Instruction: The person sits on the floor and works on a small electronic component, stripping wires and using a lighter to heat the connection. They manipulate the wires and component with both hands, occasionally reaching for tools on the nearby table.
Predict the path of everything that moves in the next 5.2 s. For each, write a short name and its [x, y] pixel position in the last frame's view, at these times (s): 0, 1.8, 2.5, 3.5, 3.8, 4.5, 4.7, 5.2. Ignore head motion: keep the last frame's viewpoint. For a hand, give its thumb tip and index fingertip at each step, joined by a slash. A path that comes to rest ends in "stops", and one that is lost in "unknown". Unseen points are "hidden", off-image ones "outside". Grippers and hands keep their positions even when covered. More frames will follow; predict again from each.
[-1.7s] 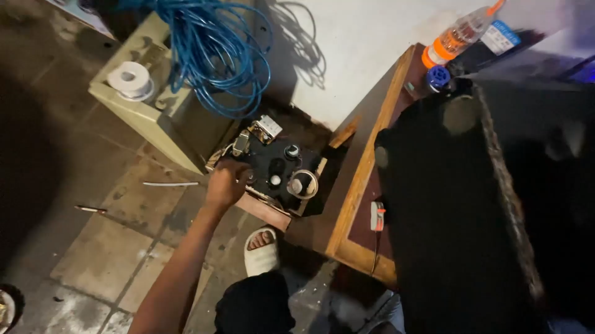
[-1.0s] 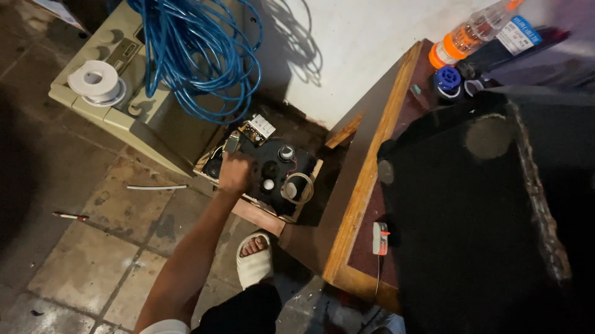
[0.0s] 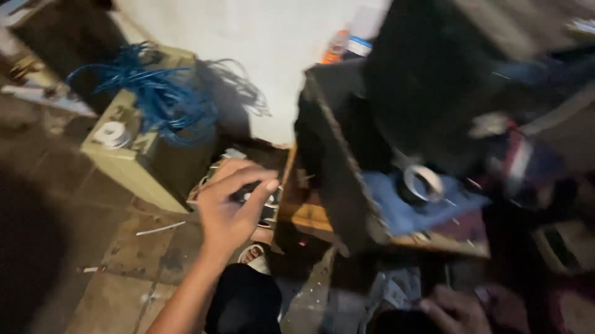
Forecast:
short thin black wire: [276, 180] [439, 278] [466, 285] [450, 295] [482, 311] [467, 300] [466, 303] [467, 295]
left hand: [277, 179]/[277, 178] [439, 278]/[438, 280] [463, 284]/[464, 285] [452, 286]/[455, 299] [472, 306]/[473, 318] [475, 303]/[473, 309] [464, 297]/[461, 316] [452, 280]/[453, 290]
right hand: [420, 302]/[424, 313] [494, 288]/[497, 293] [470, 290]/[465, 281] [444, 301]/[442, 305] [478, 296]/[468, 296] [471, 312]/[457, 311] [465, 309]/[461, 320] [479, 304]/[467, 298]

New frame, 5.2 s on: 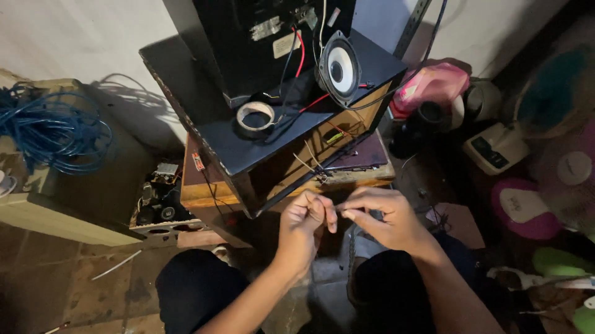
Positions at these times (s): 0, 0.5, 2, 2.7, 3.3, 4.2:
left hand: [322, 200]/[328, 210] [312, 192]/[322, 200] [339, 205]/[343, 206] [334, 204]/[339, 208] [335, 205]/[339, 208] [330, 199]/[333, 215]
right hand: [346, 212]/[338, 211] [343, 203]/[338, 198] [348, 198]/[345, 198] [352, 200]/[347, 192] [351, 197]/[342, 198] [342, 206]/[331, 194]

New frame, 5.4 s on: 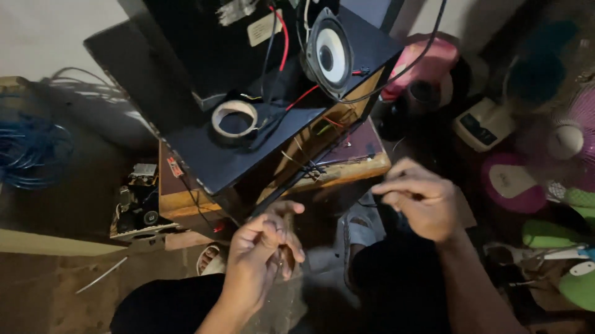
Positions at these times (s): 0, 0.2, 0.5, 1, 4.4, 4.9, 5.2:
short thin black wire: [290, 232] [303, 235] [317, 228] [322, 220] hidden [327, 151] [314, 162]
purple lighter: hidden hidden hidden hidden outside [380, 139] [349, 153]
left hand: [273, 221]/[284, 243] [277, 216]/[287, 240] [294, 216]/[304, 241] [305, 215]/[314, 235] [318, 197]/[325, 200] [321, 151]/[326, 148] [306, 165]/[317, 166]
right hand: [382, 193]/[374, 188] [346, 224]/[333, 218] [327, 243]/[324, 214] [336, 229]/[331, 217] outside [368, 143]/[360, 137] [325, 160]/[327, 139]

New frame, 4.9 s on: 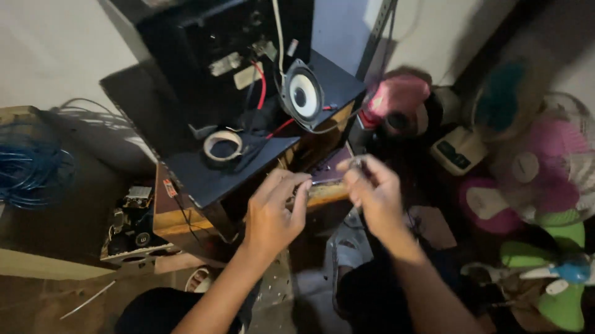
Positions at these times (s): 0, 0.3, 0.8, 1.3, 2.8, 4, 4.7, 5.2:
short thin black wire: [311, 179] [300, 189] [302, 189] [304, 189] [307, 192] [293, 198] [310, 204] [315, 208]
purple lighter: [358, 169] [332, 181] [334, 184] [339, 196] [334, 209] [351, 229] stops
left hand: [306, 179]/[310, 177] [294, 192]/[302, 192] [293, 196]/[296, 192] [294, 191]/[297, 191] [301, 195]/[302, 197] [285, 195]/[286, 198] [300, 203]/[302, 206] [308, 210]/[316, 209]
right hand: [348, 172]/[341, 167] [311, 187]/[313, 168] [311, 189]/[314, 187] [337, 171]/[325, 201] [311, 191]/[309, 188] [323, 233]/[318, 231] [319, 204]/[320, 196] [321, 203]/[321, 206]

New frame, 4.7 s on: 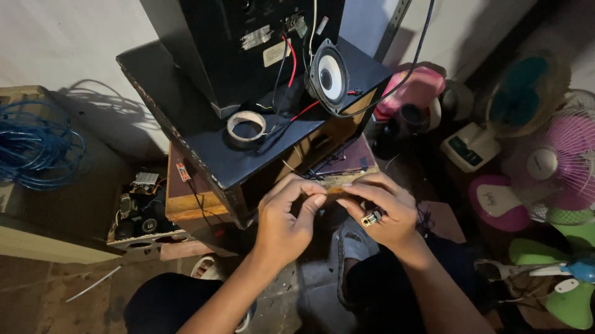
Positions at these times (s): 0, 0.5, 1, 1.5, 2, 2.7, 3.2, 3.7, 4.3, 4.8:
short thin black wire: [332, 192] [336, 196] [330, 205] [328, 204] [333, 205] [331, 208] [331, 214] [325, 222] [326, 211] [321, 180]
purple lighter: [372, 217] [371, 218] [361, 223] [359, 220] [361, 222] [360, 221] [360, 224] [371, 153] [355, 151] [355, 151]
left hand: [322, 191]/[324, 194] [328, 198]/[337, 198] [319, 212]/[325, 210] [318, 210]/[324, 203] [321, 210]/[328, 207] [323, 212]/[329, 207] [327, 216]/[330, 212] [321, 227]/[323, 224] [322, 217]/[325, 213] [315, 185]/[316, 182]
right hand: [340, 193]/[342, 184] [343, 191]/[343, 195] [335, 202]/[337, 206] [333, 201]/[334, 204] [336, 201]/[336, 205] [335, 204]/[335, 208] [334, 209]/[332, 210] [369, 150]/[369, 146] [365, 142]/[367, 133] [332, 178]/[327, 175]

